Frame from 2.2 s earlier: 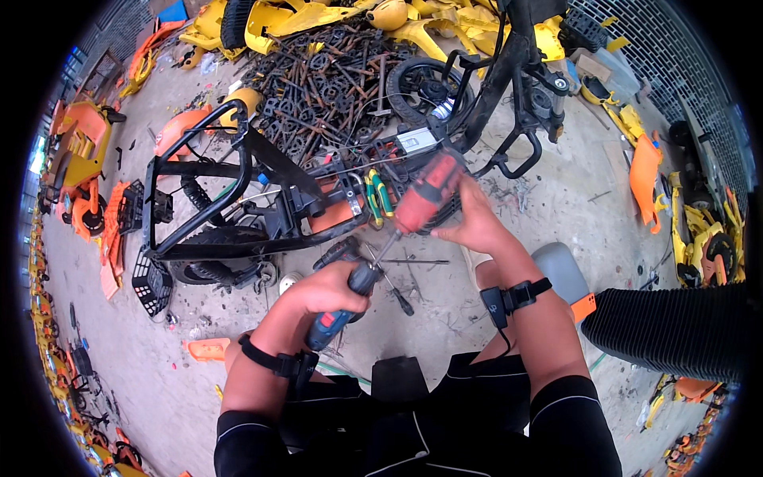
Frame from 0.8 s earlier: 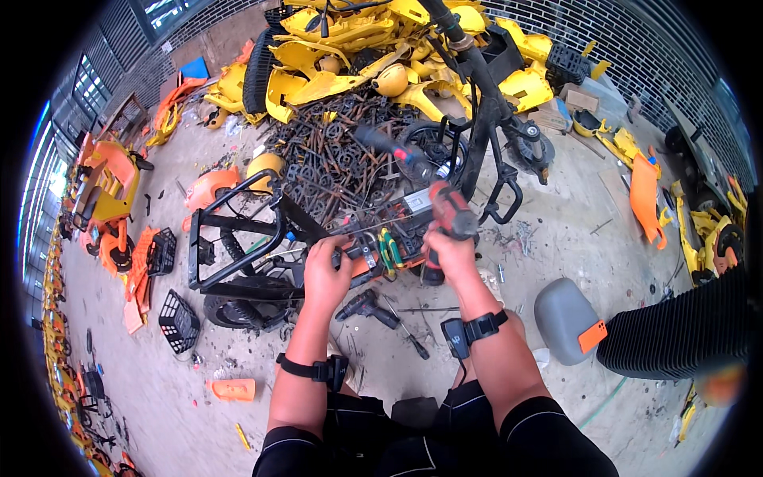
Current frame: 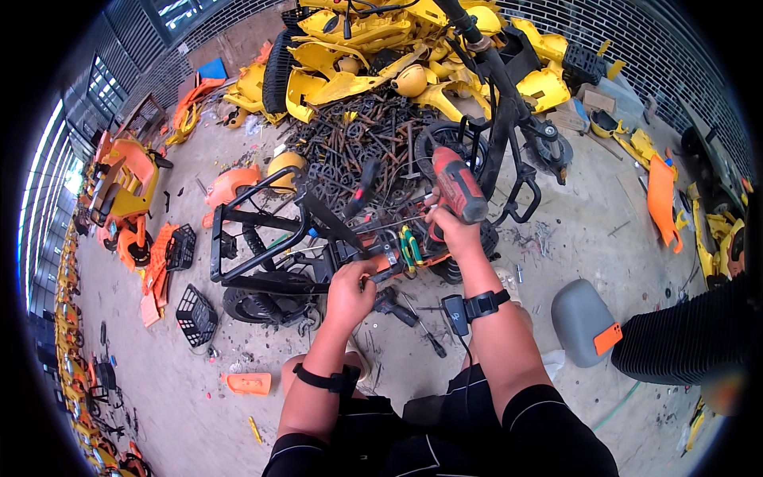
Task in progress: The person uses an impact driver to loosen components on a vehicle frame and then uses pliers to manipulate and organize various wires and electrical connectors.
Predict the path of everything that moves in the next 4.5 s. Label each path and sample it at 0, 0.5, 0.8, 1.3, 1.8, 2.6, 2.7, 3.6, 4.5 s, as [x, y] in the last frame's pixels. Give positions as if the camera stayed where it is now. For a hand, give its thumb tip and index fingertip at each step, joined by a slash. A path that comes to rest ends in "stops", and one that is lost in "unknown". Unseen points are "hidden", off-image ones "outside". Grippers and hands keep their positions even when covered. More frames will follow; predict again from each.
red and black impact driver: [457, 187] [460, 209] [445, 231] [426, 258] [406, 301] [385, 312] [387, 311] [390, 304] [402, 282]
left hand: [368, 282]/[373, 269] [383, 284]/[386, 272] [387, 284]/[389, 268] [384, 238]/[407, 249] [374, 252]/[388, 254] [356, 266]/[368, 264] [355, 262]/[367, 262] [370, 256]/[379, 262] [333, 236]/[365, 232]
right hand: [435, 210]/[435, 191] [440, 236]/[436, 215] [431, 263]/[428, 251] [420, 287]/[417, 273] [408, 290]/[404, 289] [383, 302]/[380, 291] [389, 290]/[376, 295] [386, 326]/[389, 299] [388, 317]/[384, 297]

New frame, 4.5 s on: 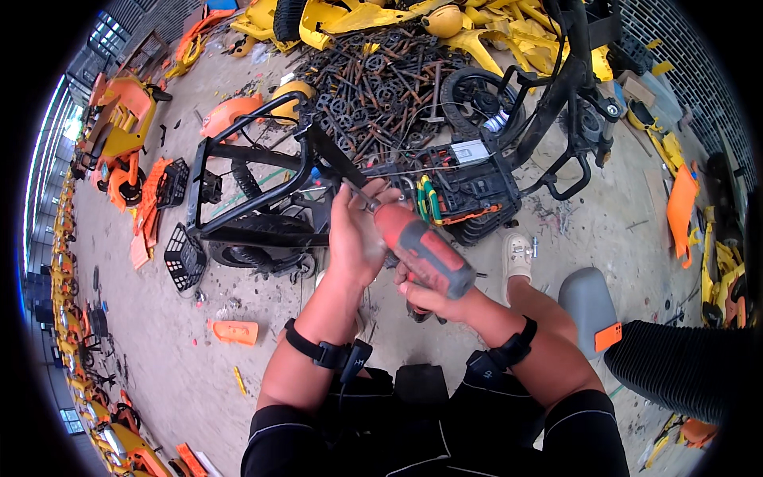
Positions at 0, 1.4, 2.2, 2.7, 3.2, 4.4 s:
red and black impact driver: [422, 250] [421, 234] [420, 228] [422, 230] [433, 245] [426, 232]
left hand: [342, 184]/[383, 182] [408, 226]/[412, 202] [437, 251]/[400, 204] [445, 255]/[401, 207] [395, 234]/[401, 215] [399, 220]/[397, 212]
right hand: [401, 292]/[397, 266] [413, 276]/[402, 244] [406, 272]/[398, 224] [408, 275]/[401, 225] [429, 294]/[412, 279] [421, 269]/[400, 246]

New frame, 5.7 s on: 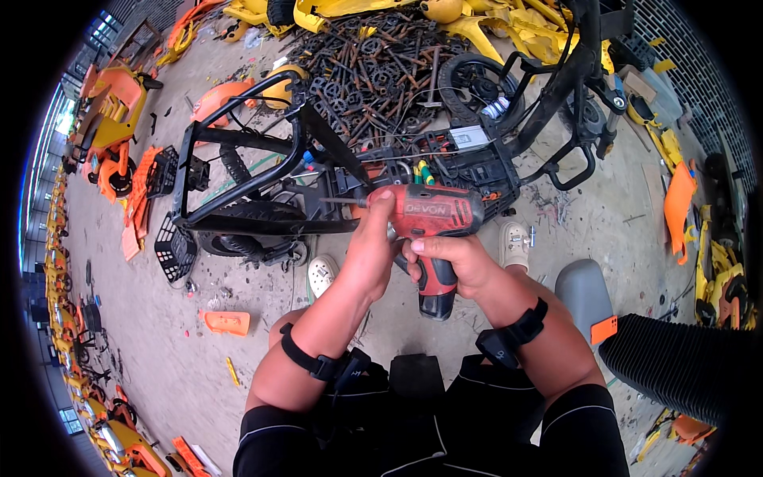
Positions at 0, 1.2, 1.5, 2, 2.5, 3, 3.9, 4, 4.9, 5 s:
red and black impact driver: [427, 213] [394, 225] [377, 227] [352, 228] [361, 224] [371, 232] [362, 263] [365, 259] [411, 256] [409, 251]
left hand: [385, 193]/[406, 198] [359, 171]/[387, 183] [341, 167]/[375, 176] [313, 163]/[360, 173] [317, 159]/[362, 167] [323, 168]/[372, 174] [314, 199]/[361, 202] [316, 197]/[362, 202] [421, 245]/[407, 238] [417, 241]/[405, 232]
right hand: [417, 244]/[405, 235] [371, 253]/[381, 195] [361, 255]/[372, 194] [349, 268]/[360, 181] [362, 257]/[365, 183] [363, 272]/[371, 191] [362, 298]/[362, 216] [361, 296]/[362, 215] [433, 272]/[424, 236] [431, 266]/[422, 231]

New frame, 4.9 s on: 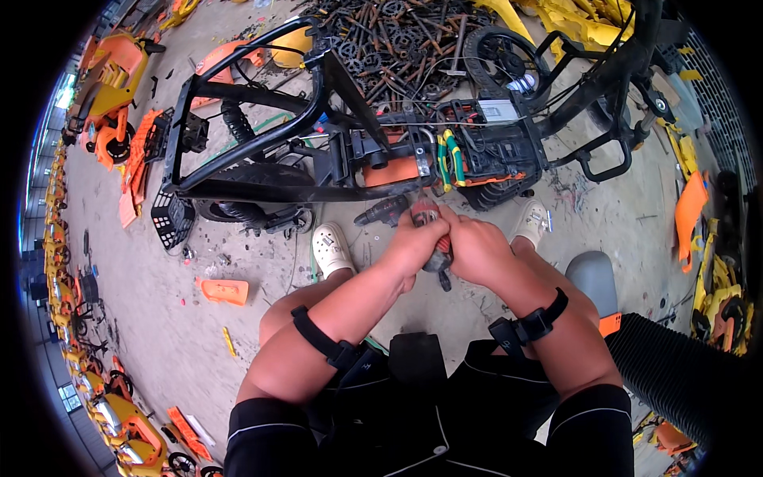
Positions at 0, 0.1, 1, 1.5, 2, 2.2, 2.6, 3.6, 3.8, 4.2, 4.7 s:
red and black impact driver: [430, 233] [428, 227] [431, 222] [432, 219] [437, 213] [435, 207] [431, 210] [431, 222] [430, 222] [428, 217] [425, 200]
left hand: [444, 222]/[427, 213] [440, 218]/[425, 205] [438, 208]/[429, 200] [441, 202]/[429, 200] [447, 181]/[452, 195] [444, 174]/[452, 189] [439, 177]/[437, 183] [447, 210]/[420, 194] [446, 210]/[419, 192] [442, 204]/[417, 188] [440, 189]/[412, 175]
right hand: [454, 252]/[446, 212] [452, 246]/[445, 206] [450, 236]/[447, 203] [451, 234]/[449, 205] [457, 223]/[455, 201] [454, 217]/[454, 199] [456, 218]/[453, 201] [451, 241]/[449, 210] [449, 239]/[448, 209] [446, 229]/[446, 200] [445, 213]/[443, 187]

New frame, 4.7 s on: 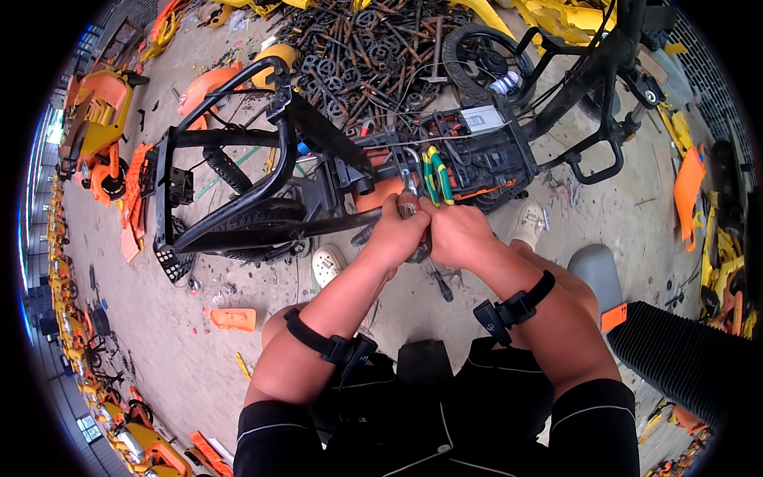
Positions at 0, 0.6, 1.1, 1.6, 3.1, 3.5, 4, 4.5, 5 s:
red and black impact driver: [414, 224] [413, 222] [412, 221] [410, 218] [413, 228] [408, 233] [411, 240] [413, 242] [418, 235]
left hand: [426, 214]/[399, 199] [425, 210]/[401, 196] [423, 211]/[398, 198] [422, 207]/[398, 193] [425, 216]/[398, 202] [419, 223]/[395, 208] [424, 231]/[399, 214] [426, 233]/[400, 215] [431, 226]/[407, 210]
right hand: [435, 235]/[431, 208] [433, 233]/[430, 206] [434, 233]/[429, 207] [432, 230]/[426, 205] [434, 237]/[430, 210] [429, 247]/[426, 214] [432, 254]/[429, 216] [437, 255]/[432, 213] [442, 249]/[437, 218]

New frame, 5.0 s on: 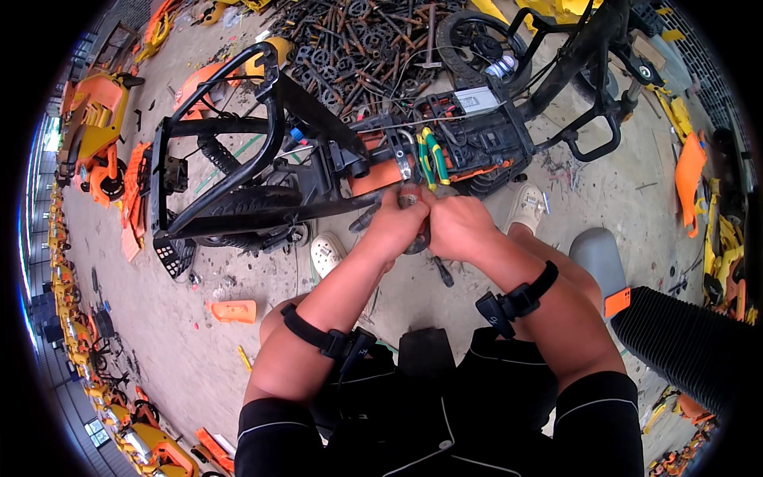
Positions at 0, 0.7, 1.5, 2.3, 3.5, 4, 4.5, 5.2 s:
left hand: [426, 205]/[402, 191] [427, 214]/[406, 198] [424, 216]/[404, 201] [426, 216]/[404, 201] [428, 221]/[396, 205] [430, 218]/[399, 203] stops

